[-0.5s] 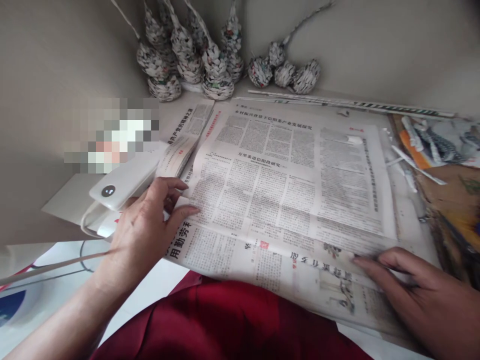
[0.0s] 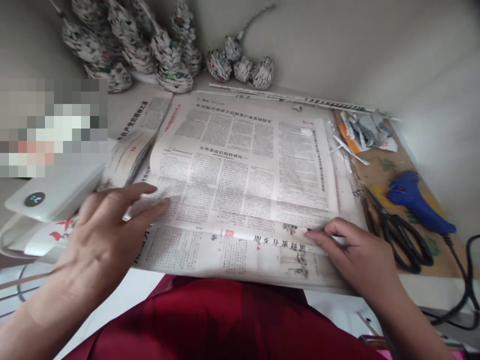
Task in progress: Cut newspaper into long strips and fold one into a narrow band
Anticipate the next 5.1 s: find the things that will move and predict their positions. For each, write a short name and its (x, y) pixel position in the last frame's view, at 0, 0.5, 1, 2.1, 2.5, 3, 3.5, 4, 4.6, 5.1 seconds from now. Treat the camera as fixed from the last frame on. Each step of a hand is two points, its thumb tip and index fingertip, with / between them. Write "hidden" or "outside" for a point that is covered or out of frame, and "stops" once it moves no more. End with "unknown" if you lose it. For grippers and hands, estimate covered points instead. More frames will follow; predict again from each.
newspaper sheet with folded edge: (239, 165) (241, 167) (240, 166) (237, 163) (238, 165) (238, 167) (238, 168) (235, 168) (236, 168) (246, 173)
left hand: (144, 220)/(172, 203) (184, 249)/(202, 213) (187, 257)/(198, 214) (202, 267)/(211, 220) (221, 276)/(237, 233) (248, 285)/(266, 236) (238, 282)/(272, 235) (229, 254)/(247, 228) (231, 264)/(270, 231) (245, 300)/(251, 224)
right hand: (309, 232)/(327, 242) (311, 232)/(331, 244) (311, 236)/(335, 250) (312, 232)/(332, 246) (315, 232)/(328, 239) (336, 233)/(329, 230) (359, 241)/(349, 226) (233, 290)/(247, 232) (328, 286)/(367, 248) (271, 273)/(281, 239)

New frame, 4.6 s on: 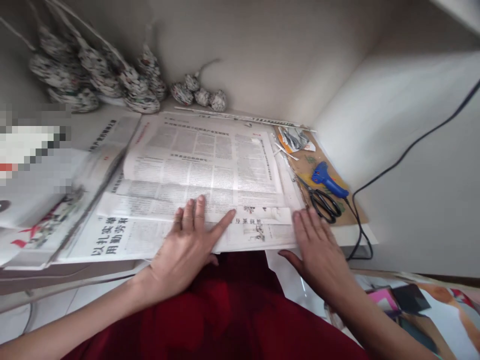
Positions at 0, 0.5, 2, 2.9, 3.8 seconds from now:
newspaper sheet with folded edge: (203, 167) (211, 171) (212, 171) (208, 169) (207, 171)
left hand: (207, 250)/(233, 211) (220, 275)/(217, 207) (181, 270)/(176, 207) (202, 269)/(199, 214) (173, 264)/(162, 204)
right hand: (281, 248)/(298, 211) (239, 249)/(241, 214) (245, 243)/(242, 215) (213, 250)/(208, 216) (267, 253)/(282, 212)

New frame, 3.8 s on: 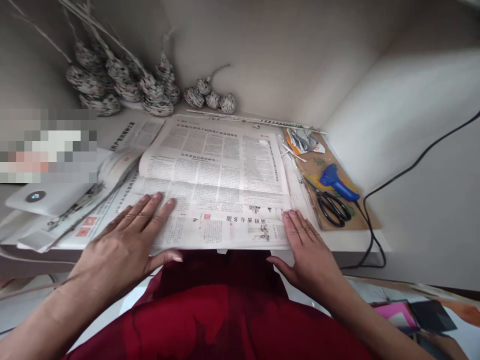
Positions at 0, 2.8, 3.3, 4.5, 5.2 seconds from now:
newspaper sheet with folded edge: (214, 170) (223, 162) (227, 160) (209, 157) (216, 166)
left hand: (180, 258)/(172, 200) (178, 201)/(176, 178) (202, 169)/(203, 157) (218, 189)/(225, 204) (228, 193)/(229, 185)
right hand: (271, 253)/(286, 213) (235, 324)/(207, 323) (300, 199)/(293, 188) (283, 215)/(261, 203) (281, 238)/(269, 224)

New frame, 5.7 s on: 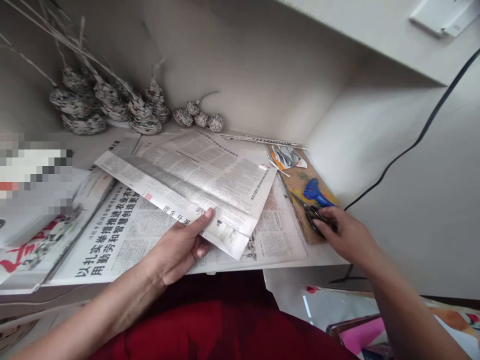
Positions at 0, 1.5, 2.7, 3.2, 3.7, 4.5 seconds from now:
black-handled scissors: (313, 212) (275, 263) (274, 259) (273, 258) (260, 249) (251, 242)
left hand: (217, 212)/(217, 213) (223, 222)/(216, 223) (222, 221)/(217, 220) (222, 224)/(217, 222) (222, 225)/(219, 216) (223, 229)/(218, 222)
right hand: (316, 221)/(317, 216) (267, 288)/(271, 279) (264, 281)/(285, 275) (265, 280)/(279, 277) (252, 256)/(266, 268) (238, 252)/(264, 261)

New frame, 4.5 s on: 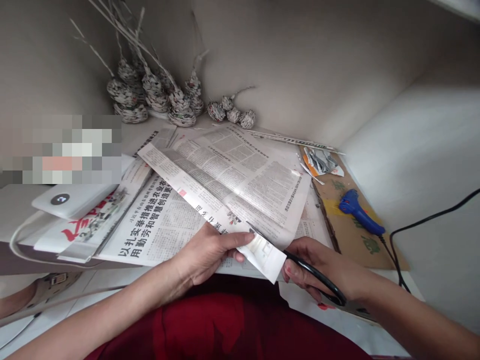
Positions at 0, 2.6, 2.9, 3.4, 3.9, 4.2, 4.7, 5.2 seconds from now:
black-handled scissors: (293, 258) (294, 258) (281, 248) (276, 245) (273, 245) (273, 246) (272, 249) (266, 244)
right hand: (275, 266)/(298, 278) (292, 255)/(302, 291) (272, 244)/(285, 283) (265, 245)/(279, 271) (256, 250)/(276, 270) (258, 245)/(277, 268) (252, 252)/(270, 268) (249, 251)/(265, 262)

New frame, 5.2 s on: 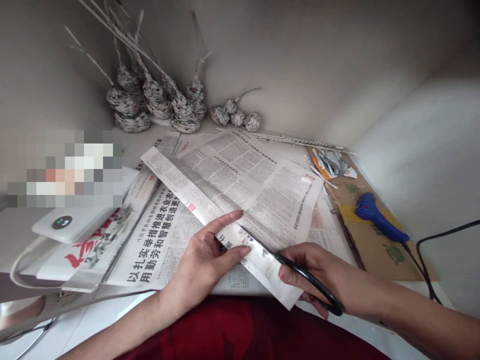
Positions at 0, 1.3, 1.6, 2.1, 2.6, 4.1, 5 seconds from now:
black-handled scissors: (288, 264) (278, 256) (278, 257) (279, 259) (270, 251) (263, 247) (258, 246)
left hand: (253, 246)/(241, 212) (228, 230)/(220, 201) (228, 232)/(221, 202) (228, 233)/(221, 203) (227, 234)/(221, 203) (212, 223)/(207, 194) (212, 228)/(208, 196)
right hand: (272, 277)/(287, 284) (258, 270)/(280, 279) (259, 272)/(283, 278) (262, 278)/(285, 280) (249, 264)/(278, 267) (242, 260)/(272, 264) (234, 260)/(263, 266)

